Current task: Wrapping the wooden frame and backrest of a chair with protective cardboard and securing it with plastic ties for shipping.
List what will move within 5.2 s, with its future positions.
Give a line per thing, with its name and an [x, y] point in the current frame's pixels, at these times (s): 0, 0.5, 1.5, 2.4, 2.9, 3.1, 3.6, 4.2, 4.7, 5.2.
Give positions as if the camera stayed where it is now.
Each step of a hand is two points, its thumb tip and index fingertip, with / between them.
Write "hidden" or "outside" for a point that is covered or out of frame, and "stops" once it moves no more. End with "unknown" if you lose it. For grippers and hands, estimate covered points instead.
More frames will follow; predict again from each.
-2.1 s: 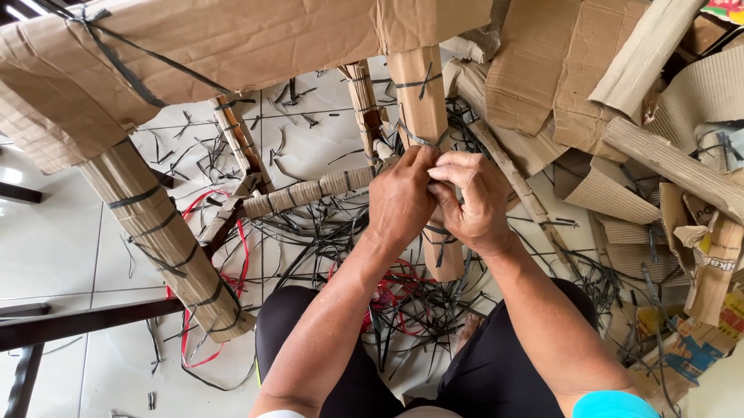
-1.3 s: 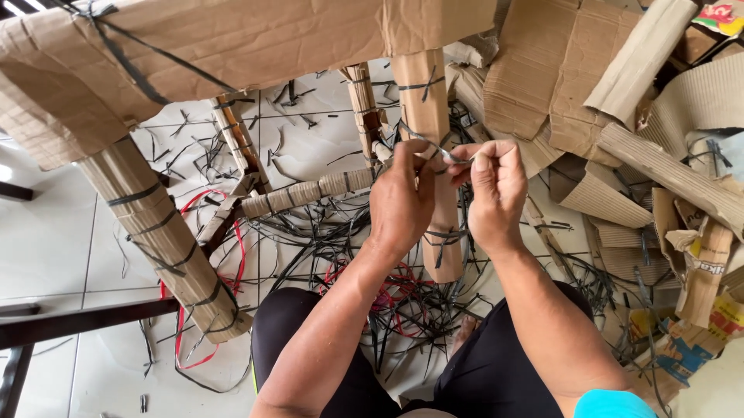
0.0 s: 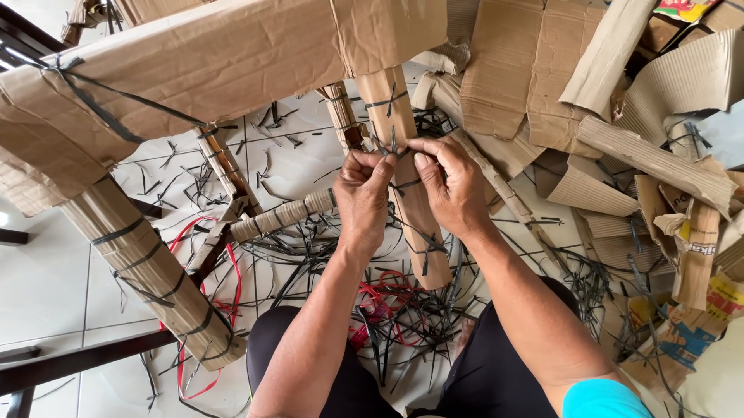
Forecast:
black plastic tie: [393, 152] [400, 154] [393, 146] [394, 157] [390, 155] [394, 155] [396, 159] [390, 152] [384, 153] [270, 198]
left hand: [392, 156]/[387, 165] [385, 166]/[386, 176] [362, 155]/[368, 158] [400, 164]/[400, 171] [380, 165]/[387, 153] [383, 166]/[380, 144] [387, 170]/[384, 148] [360, 164]/[360, 145] [348, 163]/[351, 138] [241, 212]/[248, 200]
right hand: [420, 155]/[407, 145] [440, 132]/[437, 143] [457, 126]/[458, 131] [402, 178]/[403, 182] [414, 168]/[410, 153] [424, 161]/[417, 154] [402, 168]/[399, 156] [424, 139]/[422, 149] [434, 138]/[431, 145] [412, 178]/[409, 167]

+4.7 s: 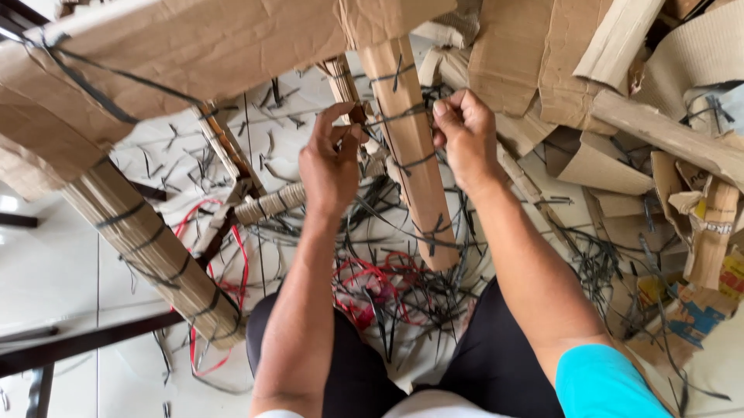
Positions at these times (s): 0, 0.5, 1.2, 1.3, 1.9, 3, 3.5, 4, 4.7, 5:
pink utility knife: hidden [331, 294] [331, 294] [331, 294] [337, 291] [369, 191] [363, 184] [353, 176] [489, 164] [482, 147]
black plastic tie: [384, 120] [265, 166] [233, 175] [229, 176] [196, 186] [229, 125] [335, 121] [335, 121] [364, 138] [360, 137]
red plastic string: [378, 287] [378, 287] [378, 287] [378, 287] [378, 287] [363, 266] [371, 257] [379, 261] [395, 255] [405, 266]
left hand: [347, 131]/[350, 104] [239, 182]/[245, 169] [160, 192]/[177, 199] [163, 199]/[176, 197] [180, 208]/[183, 187] [197, 183]/[200, 162] [338, 197]/[351, 214] [363, 181]/[371, 177] [358, 156]/[364, 156] [348, 151]/[357, 157]
right hand: [437, 103]/[434, 111] [414, 146]/[411, 134] [346, 311]/[336, 316] [344, 315]/[337, 316] [358, 305]/[350, 297] [384, 240]/[375, 209] [388, 228]/[392, 212] [398, 227]/[407, 184] [452, 184]/[443, 178] [460, 172]/[451, 162]

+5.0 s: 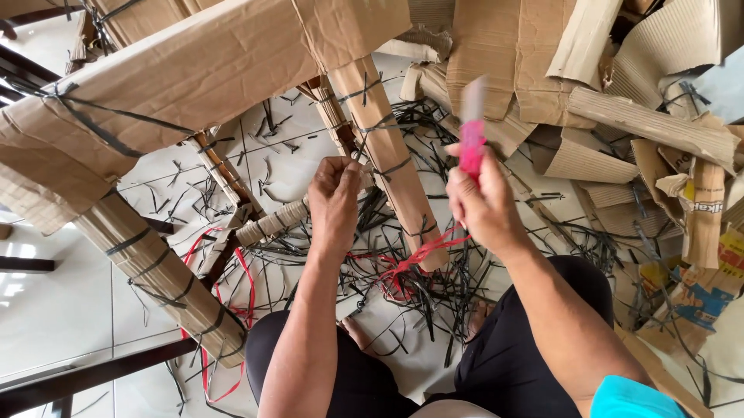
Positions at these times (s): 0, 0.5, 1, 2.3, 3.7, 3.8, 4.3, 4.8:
pink utility knife: [472, 142] [390, 171] [512, 109] [503, 131] [654, 125] [665, 126] [620, 133] [558, 197]
black plastic tie: [360, 149] [366, 152] [336, 158] [314, 200] [340, 190] [332, 182] [362, 185] [366, 191]
red plastic string: [416, 257] [409, 268] [428, 230] [387, 202] [505, 187] [515, 186] [562, 218] [534, 214]
left hand: [352, 164]/[361, 167] [361, 165]/[366, 169] [335, 166]/[345, 170] [308, 208]/[310, 217] [330, 196]/[332, 199] [323, 191]/[325, 194] [359, 199]/[359, 194] [376, 197]/[372, 198]
right hand: [455, 167]/[446, 159] [402, 186]/[402, 187] [500, 125]/[489, 117] [487, 148]/[470, 161] [612, 133]/[615, 129] [627, 133]/[626, 129] [610, 153]/[607, 153] [475, 170]/[462, 147]

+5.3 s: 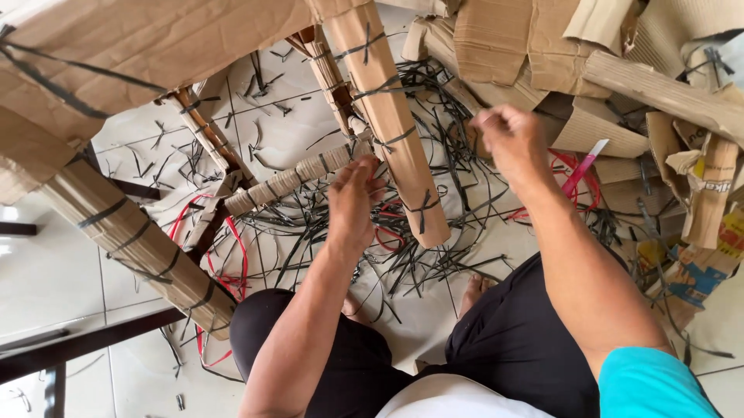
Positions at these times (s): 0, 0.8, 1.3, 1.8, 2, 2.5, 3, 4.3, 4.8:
black plastic tie: [374, 157] [380, 163] [408, 198] [413, 188] [411, 192] [413, 190] [414, 181] [417, 186] [423, 183]
left hand: [364, 161]/[372, 157] [374, 166]/[386, 177] [392, 189]/[395, 198] [400, 195]/[410, 207] [419, 204]/[428, 214] [403, 192]/[412, 200] [403, 182]/[406, 190] [396, 200]/[404, 204] [396, 196]/[406, 199]
right hand: [480, 115]/[472, 121] [443, 146]/[443, 154] [414, 204]/[410, 211] [432, 179]/[423, 184] [416, 185]/[423, 218] [422, 181]/[424, 193] [430, 180]/[416, 165] [443, 168]/[442, 183] [453, 164]/[454, 180]

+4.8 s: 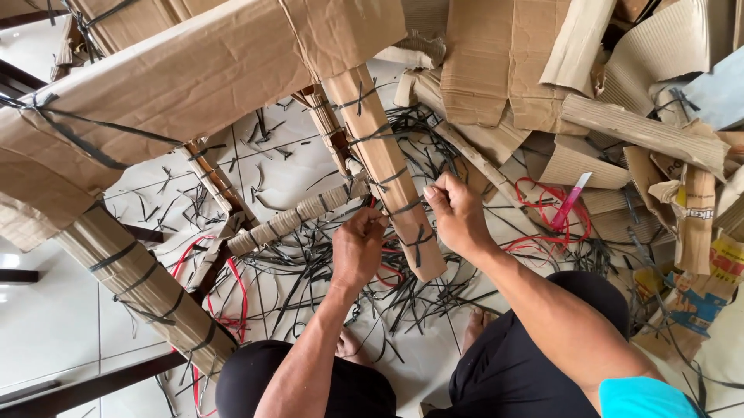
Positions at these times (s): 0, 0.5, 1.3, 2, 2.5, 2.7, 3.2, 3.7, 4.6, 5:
black plastic tie: [402, 210] [383, 223] [398, 213] stops
left hand: [378, 224]/[387, 226] [379, 225]/[390, 224] [393, 220]/[397, 206] [399, 215]/[401, 219] [396, 219]/[389, 220] [397, 220]/[386, 214] [393, 231]/[379, 207] [392, 226]/[376, 204] [398, 229]/[390, 219] [380, 223]/[379, 232]
right hand: [429, 190]/[431, 206] [386, 226]/[392, 240] [412, 201]/[413, 214] [409, 219]/[398, 201] [402, 223]/[403, 221] [402, 222]/[402, 222] [403, 221]/[400, 220] [405, 211]/[399, 208] [395, 214]/[395, 215] [411, 199]/[410, 200]

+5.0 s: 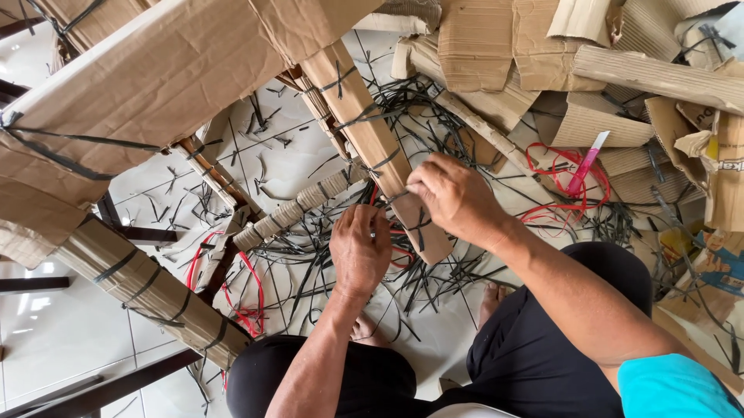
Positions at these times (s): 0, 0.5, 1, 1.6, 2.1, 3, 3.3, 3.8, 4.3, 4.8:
pink utility knife: [586, 164] [586, 164] [586, 164] [586, 164] [581, 141] [418, 247] [351, 297] [350, 311] [403, 369] outside
black plastic tie: [394, 199] [392, 192] [390, 219] [384, 194] [377, 181] [375, 201] [371, 212] [379, 214] [285, 210] [235, 260]
red plastic string: [565, 183] [565, 183] [565, 183] [565, 183] [565, 183] [479, 197] [430, 233] [461, 232] [444, 268] [452, 386]
left hand: [381, 211]/[380, 221] [375, 206]/[376, 212] [384, 207]/[383, 217] [383, 211]/[379, 218] [373, 200]/[373, 205] [362, 219]/[369, 218] [360, 225]/[371, 224] [369, 223]/[374, 226] [270, 212]/[301, 219] [223, 260]/[238, 261]
right hand: [413, 184]/[411, 184] [415, 204]/[423, 202] [414, 232]/[412, 235] [574, 136]/[566, 148] [552, 171]/[551, 165] [462, 212]/[440, 185] [427, 242]/[405, 219] [428, 247]/[402, 231] [441, 225]/[435, 238] [470, 364]/[456, 348]

